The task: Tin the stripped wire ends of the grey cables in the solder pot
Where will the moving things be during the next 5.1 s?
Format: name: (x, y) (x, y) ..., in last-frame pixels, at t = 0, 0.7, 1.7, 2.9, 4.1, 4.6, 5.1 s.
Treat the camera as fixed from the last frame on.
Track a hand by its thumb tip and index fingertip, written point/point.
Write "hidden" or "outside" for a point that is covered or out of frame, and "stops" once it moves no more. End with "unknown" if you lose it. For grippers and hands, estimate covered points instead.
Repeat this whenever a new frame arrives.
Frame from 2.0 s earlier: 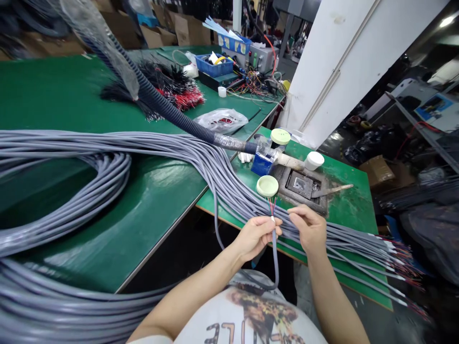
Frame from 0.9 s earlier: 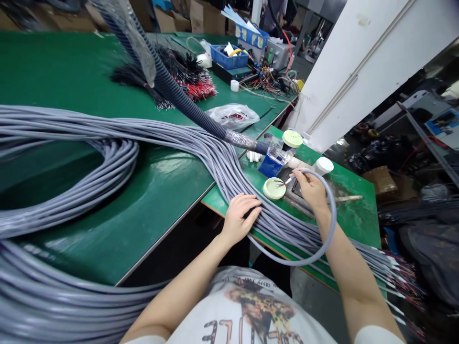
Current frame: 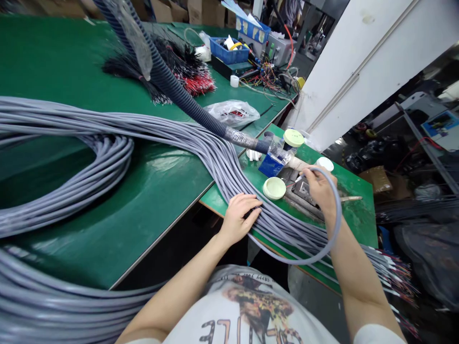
grey cable with stripped wire ends: (317, 257) (315, 245) (313, 294) (301, 304) (294, 293) (293, 282) (302, 276)
left hand: (259, 211)/(263, 205) (259, 211)/(264, 205) (306, 246)/(311, 247) (308, 250)/(306, 254) (304, 237)/(297, 239) (308, 239)/(301, 241) (297, 236)/(300, 232)
right hand: (305, 170)/(301, 172) (324, 178)/(321, 179) (310, 270)/(306, 263) (306, 273)/(303, 279) (299, 268)/(304, 244) (308, 243)/(305, 233) (327, 194)/(333, 205)

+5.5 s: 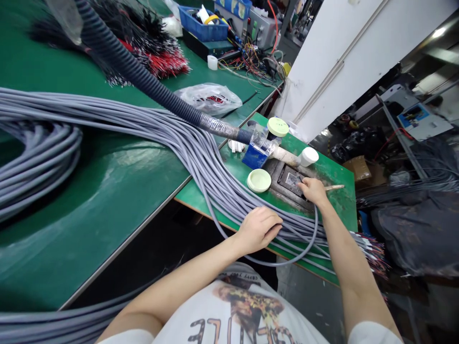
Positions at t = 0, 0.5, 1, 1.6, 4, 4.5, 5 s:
grey cable with stripped wire ends: (287, 263) (287, 263) (291, 264) (295, 326) (300, 310) stops
grey cable with stripped wire ends: hidden hidden hidden hidden (387, 306) (387, 306) (325, 277)
left hand: (279, 228)/(285, 223) (278, 227)/(284, 222) (279, 229)/(284, 226) (282, 239)/(284, 237) unknown
right hand: (299, 184)/(303, 190) (303, 183)/(306, 196) (309, 206)/(304, 221) (348, 327)/(352, 342) (290, 209)/(282, 199) (294, 212)/(288, 206) (300, 286)/(287, 279)

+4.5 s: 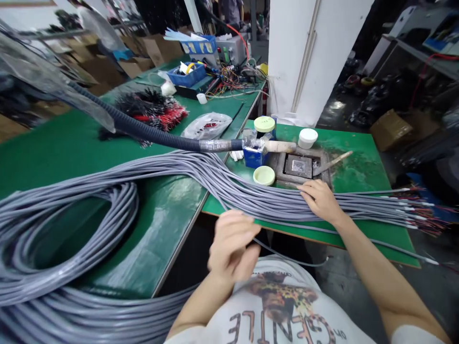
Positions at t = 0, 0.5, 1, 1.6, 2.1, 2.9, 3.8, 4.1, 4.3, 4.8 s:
grey cable with stripped wire ends: (384, 246) (344, 244) (308, 231) (305, 263) (303, 259) (302, 254) (301, 239) (299, 236) (298, 235) (295, 232)
left hand: (271, 238)/(278, 229) (317, 244)/(314, 238) (295, 214)/(298, 208) (285, 208)/(286, 210) (282, 202)/(280, 205) (279, 201)/(279, 198) (293, 200)/(292, 201) (283, 202)/(279, 189) (276, 212)/(275, 199) (276, 215)/(278, 205)
right hand: (303, 193)/(296, 190) (328, 261)/(316, 258) (311, 240)/(302, 231) (300, 227)/(297, 233) (298, 227)/(293, 231) (292, 226)/(289, 224) (298, 200)/(297, 204) (285, 173)/(287, 180) (272, 167)/(274, 172) (266, 169)/(266, 173)

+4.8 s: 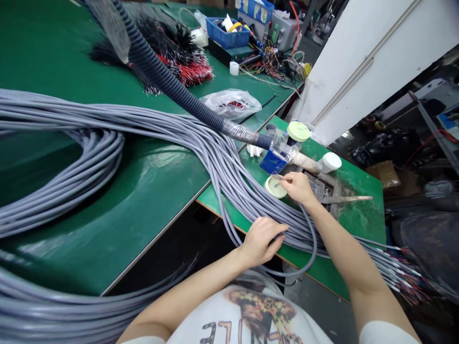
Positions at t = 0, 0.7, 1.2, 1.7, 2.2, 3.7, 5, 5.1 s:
grey cable with stripped wire ends: (303, 270) (311, 272) (311, 272) (312, 272) (317, 278) (313, 287) (314, 260) (314, 260)
left hand: (282, 239)/(289, 230) (281, 238)/(288, 230) (281, 238)/(289, 230) (281, 238)/(289, 231) (283, 238)/(290, 232) (301, 220)/(302, 224) (266, 219)/(271, 215) (266, 219)/(271, 215)
right hand: (283, 181)/(281, 185) (323, 189)/(320, 192) (322, 189)/(319, 192) (323, 190)/(320, 193) (325, 201)/(323, 207) (312, 244)/(312, 231) (284, 171)/(282, 172) (283, 172)/(281, 172)

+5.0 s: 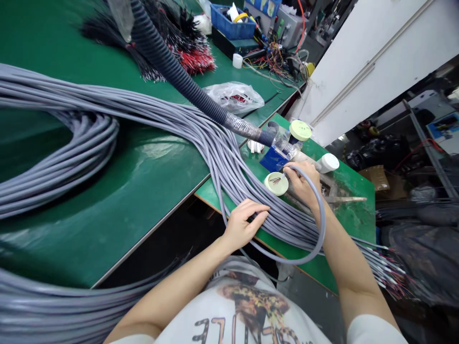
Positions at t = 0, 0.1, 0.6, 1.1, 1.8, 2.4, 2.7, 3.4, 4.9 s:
grey cable with stripped wire ends: (311, 256) (311, 256) (331, 255) (320, 242) (349, 280) (318, 294) (317, 301) (319, 303) (311, 268)
left hand: (266, 215)/(271, 211) (266, 215)/(271, 211) (267, 215)/(271, 211) (266, 215)/(271, 210) (275, 218)/(279, 214) (313, 249)/(312, 254) (306, 239)/(305, 239) (304, 232)/(301, 232) (303, 234)/(305, 232)
right hand: (286, 169)/(283, 170) (285, 169)/(282, 170) (328, 174)/(323, 173) (330, 177)/(326, 177) (335, 199)/(331, 192) (312, 262)/(307, 259) (310, 257)/(302, 255) (308, 257)/(303, 261) (317, 190)/(321, 198)

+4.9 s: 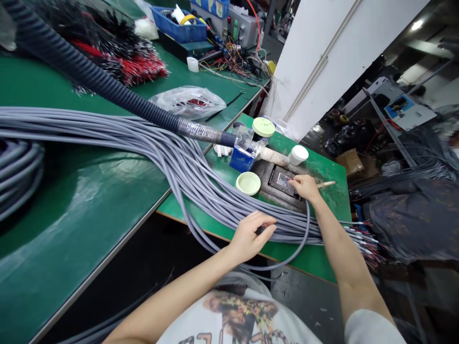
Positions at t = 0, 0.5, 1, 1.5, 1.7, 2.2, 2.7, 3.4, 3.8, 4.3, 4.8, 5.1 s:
grey cable with stripped wire ends: (291, 258) (292, 256) (303, 266) (319, 286) (340, 310) (219, 243) (219, 243) hidden hidden hidden hidden hidden
grey cable with stripped wire ends: hidden hidden hidden hidden hidden (318, 246) (335, 273) (299, 300) (295, 293) stops
left hand: (275, 227)/(277, 225) (274, 227)/(277, 225) (273, 228)/(276, 225) (276, 229)/(278, 227) (284, 238)/(287, 235) (298, 242)/(298, 241) (300, 270)/(304, 266) (295, 242)/(293, 244) (283, 223)/(281, 226) stops
right hand: (291, 181)/(296, 188) (289, 182)/(294, 188) (304, 195)/(303, 205) (316, 216)/(316, 229) (339, 246)/(341, 267) (309, 290)/(292, 284) (419, 287)/(408, 271) (296, 253)/(286, 250) (294, 247)/(286, 246) (290, 245)/(282, 245) (291, 248)/(282, 247) (292, 244)/(283, 243)

